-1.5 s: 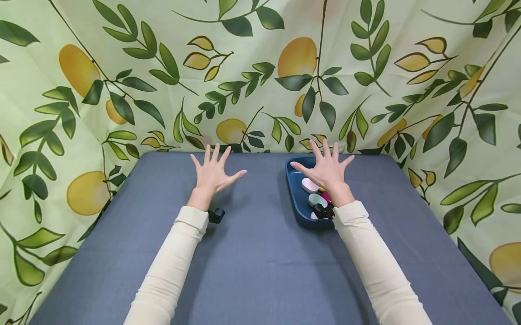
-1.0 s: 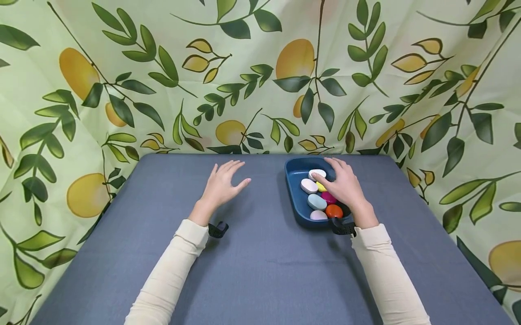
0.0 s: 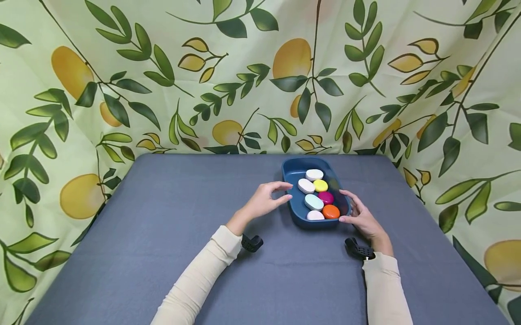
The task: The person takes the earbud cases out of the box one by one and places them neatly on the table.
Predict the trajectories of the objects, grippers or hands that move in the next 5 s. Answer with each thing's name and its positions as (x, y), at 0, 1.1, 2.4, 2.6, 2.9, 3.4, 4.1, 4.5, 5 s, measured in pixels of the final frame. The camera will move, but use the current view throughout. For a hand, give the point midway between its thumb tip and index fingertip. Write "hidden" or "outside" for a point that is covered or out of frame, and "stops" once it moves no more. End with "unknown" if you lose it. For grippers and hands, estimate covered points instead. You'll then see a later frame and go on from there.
light blue oval earbud case: (313, 202) (313, 203) (284, 185) (276, 184) (266, 182) stops
left hand: (295, 193) (315, 202) (284, 186) (275, 184) (266, 183) (262, 182) (277, 179) (311, 201) (321, 214)

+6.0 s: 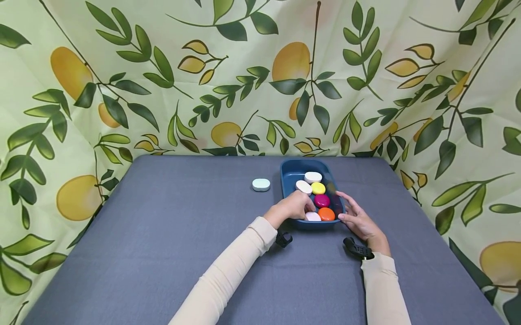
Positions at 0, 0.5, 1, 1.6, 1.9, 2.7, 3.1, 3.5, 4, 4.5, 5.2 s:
pale pink round earbud case: (313, 217) (313, 208) (300, 197) (272, 185) (258, 183) (241, 185) stops
left hand: (316, 217) (316, 210) (302, 197) (272, 186) (259, 184) (241, 184) (242, 185) (242, 184) (249, 178) (278, 184) (309, 202)

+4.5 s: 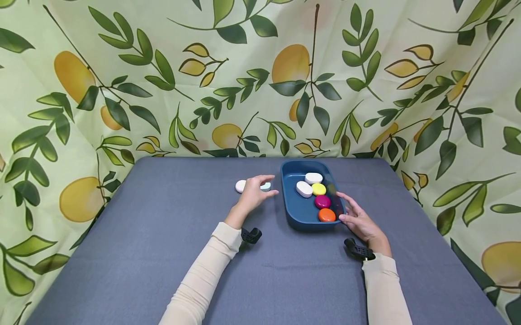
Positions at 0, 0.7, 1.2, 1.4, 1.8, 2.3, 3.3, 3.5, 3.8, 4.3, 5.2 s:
dark blue plastic box: (313, 196) (313, 196) (313, 196) (312, 197) (305, 198) stops
orange round earbud case: (326, 215) (326, 215) (326, 215) (326, 215) (320, 219) (316, 221) (314, 219) (313, 213) (307, 205) (280, 191) (234, 180)
left hand: (278, 185) (309, 202) (327, 216) (326, 217) (323, 220) (320, 222) (319, 220) (318, 215) (311, 206) (283, 192) (235, 181)
right hand: (339, 204) (340, 204) (339, 207) (339, 209) (333, 212) (329, 205) stops

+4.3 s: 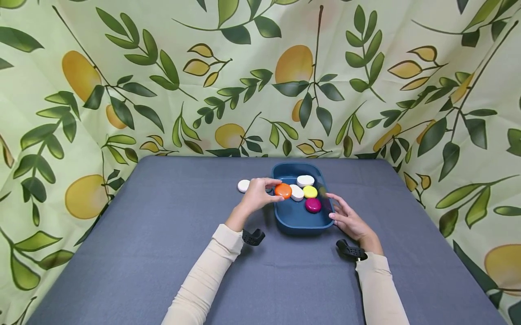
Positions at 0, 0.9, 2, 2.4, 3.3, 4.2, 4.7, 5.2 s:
orange round earbud case: (282, 190) (236, 179) (227, 185) stops
left hand: (286, 192) (237, 180) (227, 185) (232, 178) (285, 192) (299, 192) stops

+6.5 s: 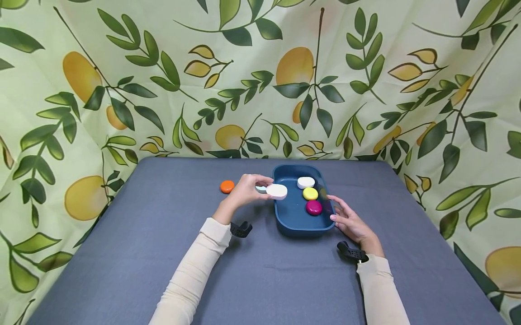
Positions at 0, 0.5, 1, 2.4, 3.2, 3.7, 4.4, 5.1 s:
pale pink oval earbud case: (277, 191) (261, 195) (263, 201) (265, 202) stops
left hand: (274, 190) (259, 195) (261, 201) (263, 202) (293, 205) (319, 213) (323, 212) (324, 212)

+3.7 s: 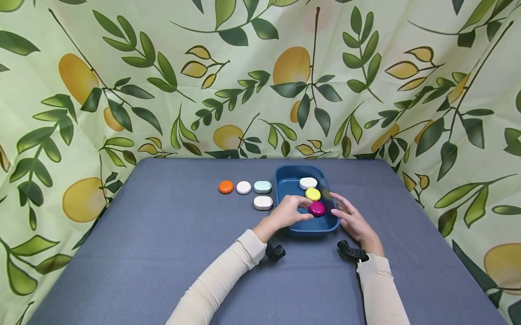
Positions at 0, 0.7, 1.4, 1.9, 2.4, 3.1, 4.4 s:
magenta round earbud case: (317, 209) (317, 208) (318, 210) (319, 209) (314, 206) (282, 197) (243, 201)
left hand: (317, 212) (321, 211) (322, 211) (323, 210) (318, 208) (284, 198) (244, 203)

